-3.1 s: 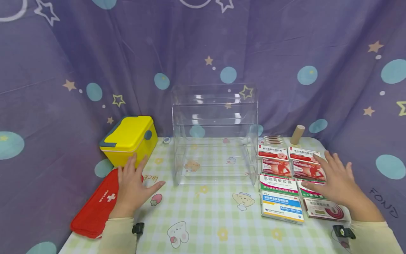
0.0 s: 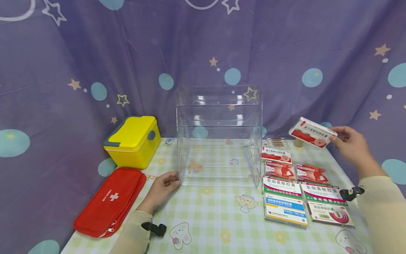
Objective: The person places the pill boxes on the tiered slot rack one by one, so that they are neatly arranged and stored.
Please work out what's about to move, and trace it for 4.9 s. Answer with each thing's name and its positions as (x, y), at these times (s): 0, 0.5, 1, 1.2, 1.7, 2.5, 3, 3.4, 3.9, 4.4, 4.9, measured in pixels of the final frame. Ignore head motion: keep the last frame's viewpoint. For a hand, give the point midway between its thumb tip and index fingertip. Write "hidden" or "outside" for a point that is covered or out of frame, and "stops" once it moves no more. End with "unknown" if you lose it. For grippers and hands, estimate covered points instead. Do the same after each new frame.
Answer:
white and red pill box: (313, 133) (278, 79) (220, 81) (211, 85) (198, 94) stops
right hand: (326, 132) (295, 82) (233, 77) (222, 80) (209, 86) (232, 89) (282, 119) (285, 143) (284, 151) (283, 154) (285, 151)

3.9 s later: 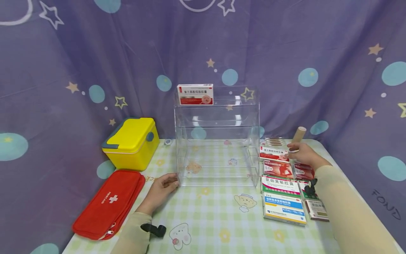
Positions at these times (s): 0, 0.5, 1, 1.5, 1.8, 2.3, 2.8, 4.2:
white and red pill box: (274, 154) (274, 154) (276, 153) (277, 152) (283, 142) (299, 92) (269, 66) (237, 94)
right hand: (282, 151) (280, 154) (283, 151) (285, 147) (292, 139) (310, 102) (285, 74) (249, 84)

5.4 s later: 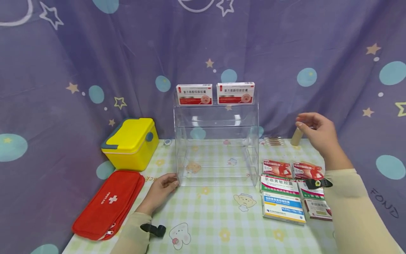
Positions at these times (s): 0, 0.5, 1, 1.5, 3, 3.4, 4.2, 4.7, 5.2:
red and orange pill box: (308, 171) (308, 171) (308, 171) (308, 171) (311, 169) (311, 163) (288, 128) (240, 109) (209, 108)
right hand: (293, 119) (306, 148) (312, 160) (313, 168) (318, 167) (319, 162) (301, 130) (251, 110) (218, 105)

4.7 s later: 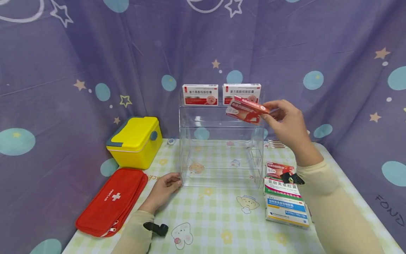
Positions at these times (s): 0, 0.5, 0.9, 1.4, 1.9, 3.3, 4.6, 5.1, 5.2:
red and orange pill box: (247, 110) (215, 108) (203, 115) (199, 116) stops
right hand: (258, 111) (223, 106) (211, 110) (206, 111) (207, 110) (290, 148) (285, 169) stops

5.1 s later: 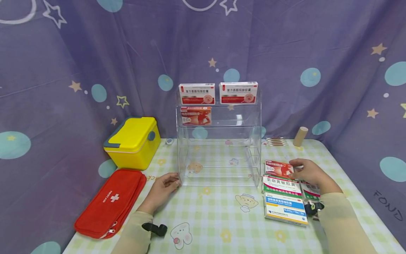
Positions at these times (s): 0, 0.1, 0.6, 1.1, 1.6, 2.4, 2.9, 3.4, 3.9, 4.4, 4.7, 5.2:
red and orange pill box: (279, 169) (279, 169) (280, 168) (285, 161) (295, 129) (246, 99) (239, 108) (237, 114) stops
right hand: (284, 170) (284, 170) (285, 169) (291, 160) (306, 133) (256, 95) (247, 103) (244, 108) (244, 107) (245, 108) (260, 112) (301, 156)

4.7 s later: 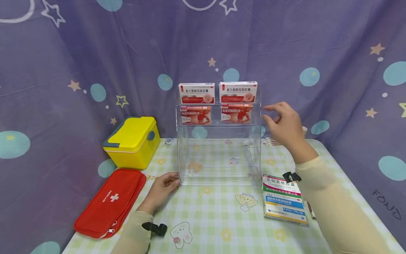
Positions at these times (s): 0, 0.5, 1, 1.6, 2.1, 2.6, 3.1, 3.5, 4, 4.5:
white, green and magenta pill box: (320, 191) (320, 191) (320, 191) (320, 191) (322, 191) (324, 187) (324, 184) (324, 177) (312, 147) (251, 131)
right hand: (259, 112) (300, 155) (322, 182) (327, 189) (326, 188) (329, 183) (332, 179) (333, 174) (327, 150) (264, 129)

